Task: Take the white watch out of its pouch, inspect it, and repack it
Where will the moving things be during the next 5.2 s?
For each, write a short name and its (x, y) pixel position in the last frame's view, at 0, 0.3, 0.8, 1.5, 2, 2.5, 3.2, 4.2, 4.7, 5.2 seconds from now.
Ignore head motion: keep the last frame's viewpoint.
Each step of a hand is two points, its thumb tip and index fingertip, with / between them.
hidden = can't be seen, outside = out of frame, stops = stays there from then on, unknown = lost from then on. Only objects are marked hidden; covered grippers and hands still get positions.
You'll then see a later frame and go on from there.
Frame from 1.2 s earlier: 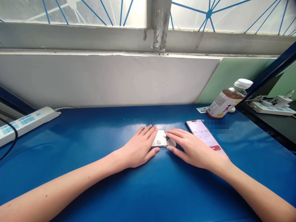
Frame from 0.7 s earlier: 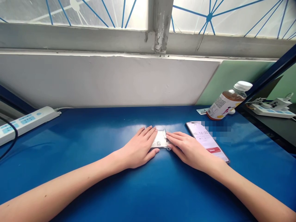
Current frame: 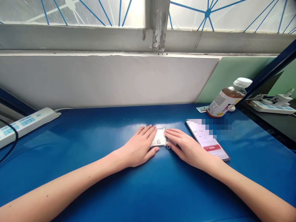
clear plastic pouch with white card and round tag: (159, 137) (158, 138) (158, 138) (158, 137) (158, 138) (162, 140) (166, 130) (163, 149) (162, 145) (163, 145)
left hand: (158, 149)/(159, 131) (158, 149)/(158, 131) (158, 148)/(159, 132) (158, 147)/(160, 132) (158, 146)/(160, 131) (157, 149)/(163, 134) (155, 146)/(162, 133) (160, 166)/(163, 130) (160, 158)/(160, 130) (160, 161)/(160, 131)
right hand: (169, 144)/(161, 135) (169, 144)/(161, 135) (168, 144)/(160, 137) (167, 145)/(159, 141) (164, 147)/(156, 136) (178, 136)/(166, 130) (180, 130)/(176, 130) (172, 136)/(168, 133) (167, 159)/(163, 131) (170, 160)/(165, 130)

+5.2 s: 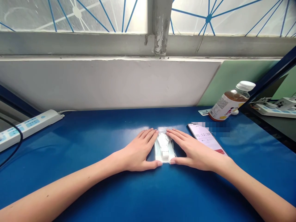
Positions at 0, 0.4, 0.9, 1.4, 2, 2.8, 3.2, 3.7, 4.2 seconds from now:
clear plastic pouch with white card and round tag: (165, 148) (165, 146) (163, 144) (161, 143) (161, 141) (159, 138) stops
white wristwatch: (164, 144) (165, 142) (163, 140) (161, 139) (160, 138) stops
left hand: (161, 165)/(161, 134) (161, 162)/(158, 132) (158, 157)/(156, 131) (157, 154)/(156, 129) (156, 152)/(154, 128) (156, 150)/(155, 129) (148, 143)/(156, 129) (149, 143)/(155, 129) (149, 143)/(153, 129)
right hand: (172, 164)/(166, 133) (172, 162)/(167, 131) (169, 159)/(168, 129) (165, 145)/(164, 128) (165, 144)/(164, 126) (168, 141)/(164, 135) (169, 145)/(165, 130) (171, 142)/(165, 128) (171, 144)/(166, 128)

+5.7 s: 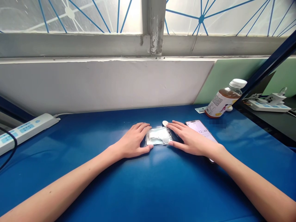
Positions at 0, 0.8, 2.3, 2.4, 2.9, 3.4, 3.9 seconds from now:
left hand: (152, 145)/(153, 129) (150, 140)/(152, 125) (154, 145)/(154, 128) (154, 144)/(153, 127) (156, 145)/(154, 127) stops
right hand: (171, 144)/(166, 125) (174, 131)/(170, 133) (172, 143)/(169, 125) (172, 143)/(169, 125) (172, 145)/(170, 126) (172, 145)/(168, 125) (171, 144)/(168, 127)

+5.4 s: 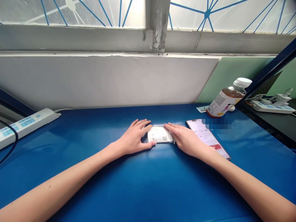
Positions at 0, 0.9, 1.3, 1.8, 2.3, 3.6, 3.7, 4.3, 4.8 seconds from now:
left hand: (155, 144)/(154, 128) (154, 143)/(154, 128) (153, 143)/(154, 128) (151, 141)/(151, 128) (149, 142)/(151, 128) (155, 143)/(155, 128) stops
right hand: (174, 133)/(165, 125) (172, 131)/(162, 127) (171, 132)/(163, 127) (177, 131)/(167, 124) (170, 135)/(164, 132) (167, 137)/(164, 136) (167, 137)/(164, 135) (172, 136)/(169, 133) (166, 140)/(163, 130)

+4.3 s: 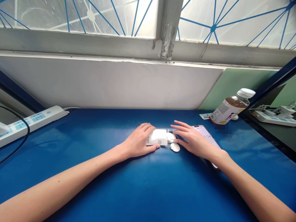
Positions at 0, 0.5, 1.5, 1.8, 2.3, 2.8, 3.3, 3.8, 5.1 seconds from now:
clear plastic pouch with white card and round tag: (159, 138) (159, 137) (160, 137) (159, 135) (159, 135) (158, 135) (158, 135) (158, 135) (153, 132)
white wristwatch: (171, 137) (171, 139) (174, 140) (173, 136) (174, 135) (175, 134) (176, 133) (178, 128) (171, 115)
left hand: (158, 146)/(158, 131) (158, 146)/(158, 132) (159, 145)/(159, 131) (158, 143)/(157, 131) (158, 143)/(157, 129) (158, 142)/(157, 129) (158, 143)/(157, 129) (158, 142)/(156, 129) (161, 129)/(164, 136)
right hand: (175, 140)/(173, 138) (170, 144)/(166, 134) (175, 145)/(171, 137) (177, 142)/(176, 144) (177, 139)/(174, 136) (179, 138)/(176, 135) (180, 137)/(181, 137) (182, 133)/(181, 132) (164, 120)/(168, 120)

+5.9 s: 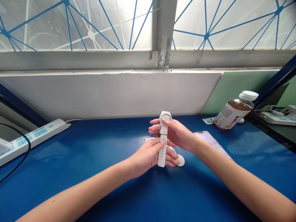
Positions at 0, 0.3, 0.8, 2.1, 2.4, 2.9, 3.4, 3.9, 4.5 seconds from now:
white wristwatch: (165, 126) (164, 128) (165, 128) (165, 131) (165, 131) (166, 129) (164, 129) (166, 130) (172, 123)
left hand: (169, 139)/(174, 147) (170, 141)/(175, 150) (168, 142)/(176, 151) (169, 144)/(177, 157) (168, 144)/(176, 156) (171, 144)/(173, 148) (171, 146)/(177, 151) (175, 148)/(181, 155) (171, 142)/(173, 138)
right hand: (161, 118)/(152, 123) (161, 120)/(153, 124) (162, 116)/(153, 122) (162, 119)/(149, 124) (162, 117)/(149, 124) (166, 113)/(156, 116) (160, 121)/(151, 123) (163, 117)/(152, 121) (174, 111)/(166, 109)

